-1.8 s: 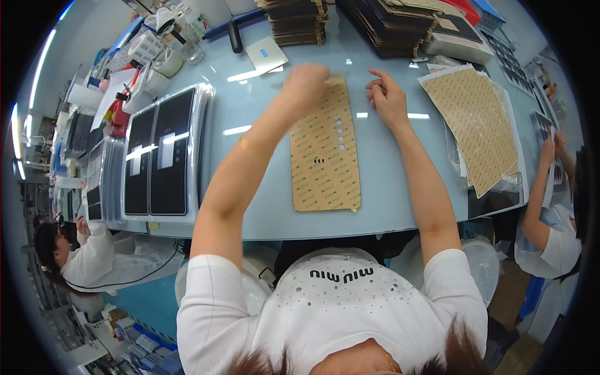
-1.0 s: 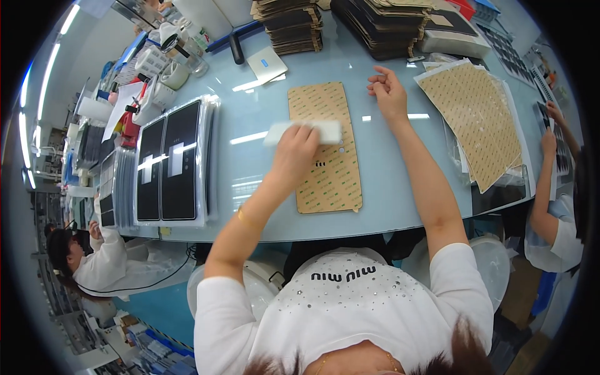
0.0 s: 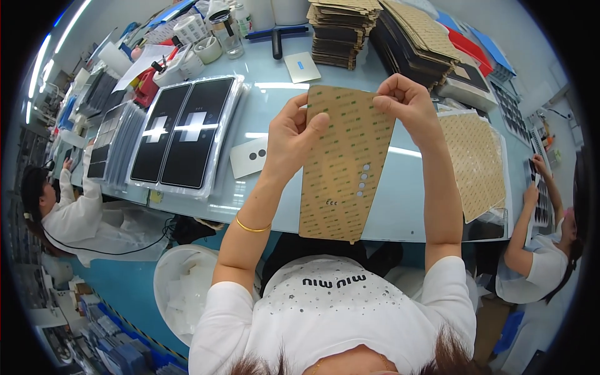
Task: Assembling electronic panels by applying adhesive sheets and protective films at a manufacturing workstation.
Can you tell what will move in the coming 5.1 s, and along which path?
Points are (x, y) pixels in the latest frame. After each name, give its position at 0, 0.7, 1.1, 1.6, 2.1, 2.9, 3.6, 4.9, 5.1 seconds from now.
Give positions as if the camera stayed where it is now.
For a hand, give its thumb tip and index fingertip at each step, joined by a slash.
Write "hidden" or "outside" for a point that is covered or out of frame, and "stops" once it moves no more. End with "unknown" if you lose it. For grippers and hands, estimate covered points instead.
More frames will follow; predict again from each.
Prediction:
black panel with tan adhesive backing: (343, 161) (286, 130) (280, 133) (312, 139) (306, 131) (286, 132) (321, 228) (312, 227) (313, 227)
left hand: (324, 114)/(318, 98) (206, 121)/(212, 108) (198, 136)/(204, 118) (238, 135)/(211, 115) (261, 139)/(236, 110) (222, 127)/(213, 123) (324, 206)/(321, 196) (296, 190)/(291, 191) (296, 189)/(292, 189)
right hand: (373, 99)/(378, 97) (379, 137)/(371, 137) (358, 152)/(355, 139) (390, 146)/(380, 143) (388, 151)/(376, 146) (391, 156)/(374, 144) (330, 260)/(310, 192) (332, 226)/(323, 203) (332, 224)/(325, 206)

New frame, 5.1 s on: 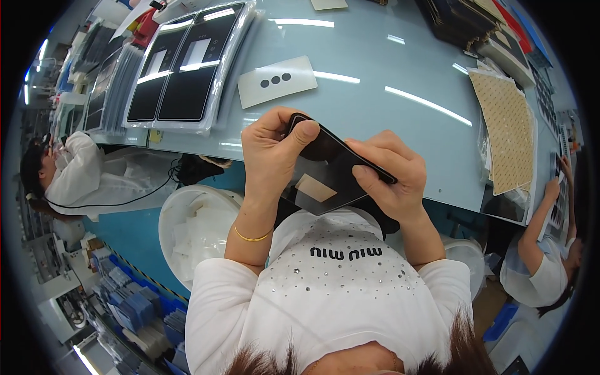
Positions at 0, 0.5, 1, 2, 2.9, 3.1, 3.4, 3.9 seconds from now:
black panel with tan adhesive backing: (332, 171) (342, 152) (332, 168) (327, 153) (359, 149) (364, 152) (370, 144) (323, 88)
left hand: (314, 121)/(308, 121) (276, 113)/(299, 84) (290, 135)/(308, 120) (200, 166)/(199, 177) (308, 108)/(304, 82) (328, 115)/(329, 98) (324, 125)/(319, 116) (214, 78)/(220, 77)
right hand: (355, 169)/(349, 145) (383, 113)/(375, 118) (360, 128)/(360, 134) (346, 105)/(349, 112) (381, 96)/(382, 105) (386, 99)/(385, 109) (396, 89)/(392, 99) (412, 135)/(401, 117)

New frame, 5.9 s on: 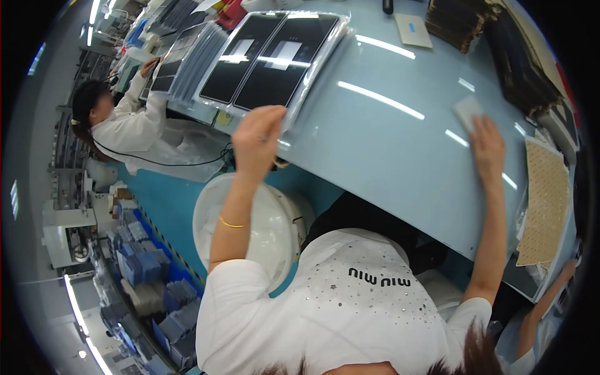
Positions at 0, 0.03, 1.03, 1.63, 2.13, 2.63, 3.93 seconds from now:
white scraper card with three dots: (471, 115) (477, 114) (481, 111) (480, 112) (500, 149) stops
black panel with window: (282, 62) (282, 62) (278, 68) (116, 27) outside (449, 99) (430, 134)
black panel with window: (238, 56) (238, 56) (232, 61) (172, 41) (295, 18) (354, 142) (373, 106)
clear protective film: (260, 58) (260, 58) (253, 64) (151, 35) outside (387, 122) (403, 119)
left hand: (278, 119)/(283, 111) (269, 119)/(273, 111) (262, 118)/(262, 113) (75, 82)/(77, 84) (91, 39)/(100, 24) outside (409, 127)/(405, 97)
right hand: (475, 134)/(476, 116) (479, 132)/(480, 116) (486, 128)/(489, 115) (481, 129)/(485, 116) (468, 116)/(468, 99) (462, 182)/(451, 186) (471, 89)/(470, 83)

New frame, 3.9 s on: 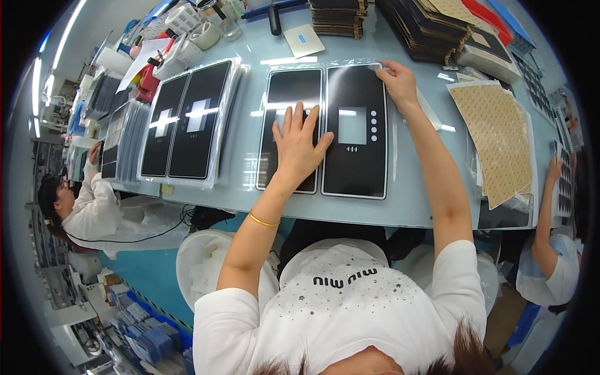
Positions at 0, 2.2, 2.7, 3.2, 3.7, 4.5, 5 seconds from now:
black panel with window: (355, 131) (366, 133) (361, 125) (360, 125) (371, 124) stops
black panel with window: (291, 129) (301, 120) (290, 128) (275, 119) (277, 118) stops
clear protective film: (323, 129) (226, 287) hidden hidden hidden hidden hidden
tan printed adhesive sheet: (492, 139) (492, 139) (492, 139) (492, 139) (500, 137) (498, 156) (504, 157)
white release liner sheet: hidden hidden hidden hidden (498, 135) (492, 151) (497, 153)
left hand: (327, 136)/(314, 110) (252, 281)/(243, 269) (261, 204)/(256, 188) (320, 156)/(306, 128) (315, 155)/(308, 131) (444, 135)/(443, 137) (456, 150)/(452, 154)
right hand: (379, 71)/(378, 66) (299, 66)/(293, 49) (319, 184)/(298, 149) (379, 169)/(392, 133) (471, 130)/(474, 129) (458, 170)/(467, 165) (457, 162)/(459, 163)

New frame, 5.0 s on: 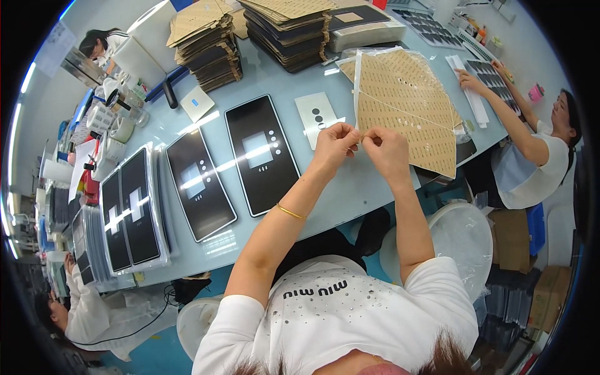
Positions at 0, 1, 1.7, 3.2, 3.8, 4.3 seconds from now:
white scraper card with three dots: (317, 117) (317, 117) (317, 117) (331, 130) (296, 240) (269, 239)
tan printed adhesive sheet: (405, 108) (485, 149) (356, 77) (321, 3) (265, 111) (260, 156)
left hand: (358, 130)/(357, 135) (341, 115)/(344, 115) (334, 109)/(314, 83) (342, 156)/(336, 124) (281, 250)/(286, 241) (269, 242)/(257, 242)
right hand: (363, 140)/(368, 139) (518, 177)/(517, 174) (401, 92)/(386, 80) (340, 32)/(382, 6) (299, 115)/(308, 72) (292, 149)/(290, 108)

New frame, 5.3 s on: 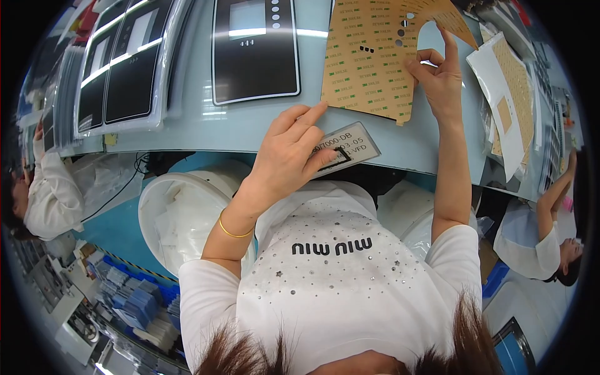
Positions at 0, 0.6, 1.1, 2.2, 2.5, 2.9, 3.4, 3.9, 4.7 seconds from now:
white scraper card with three dots: (341, 149) (341, 148) (341, 144) (359, 35) (311, 78) (399, 107) (379, 79) (366, 76) (379, 2)
tan printed adhesive sheet: (371, 45) (370, 44) (372, 44) (380, 53) (385, 57) (386, 45) (391, 39) (390, 32) (390, 32)
left hand: (331, 153)/(314, 143) (332, 151)/(314, 139) (323, 147)/(311, 135) (329, 24)/(344, 22) (301, 81)/(316, 77) (383, 102)/(395, 98) (379, 92)/(385, 89) (376, 85)/(382, 79) (379, 4)/(385, 2)
right hand: (408, 60)/(431, 26) (407, 60)/(428, 24) (404, 60)/(417, 19) (399, 60)/(407, 20) (398, 59)/(405, 19) (398, 57)/(408, 19) (423, 37)/(408, 10) (414, 25)/(400, 21) (422, 25)/(404, 6)

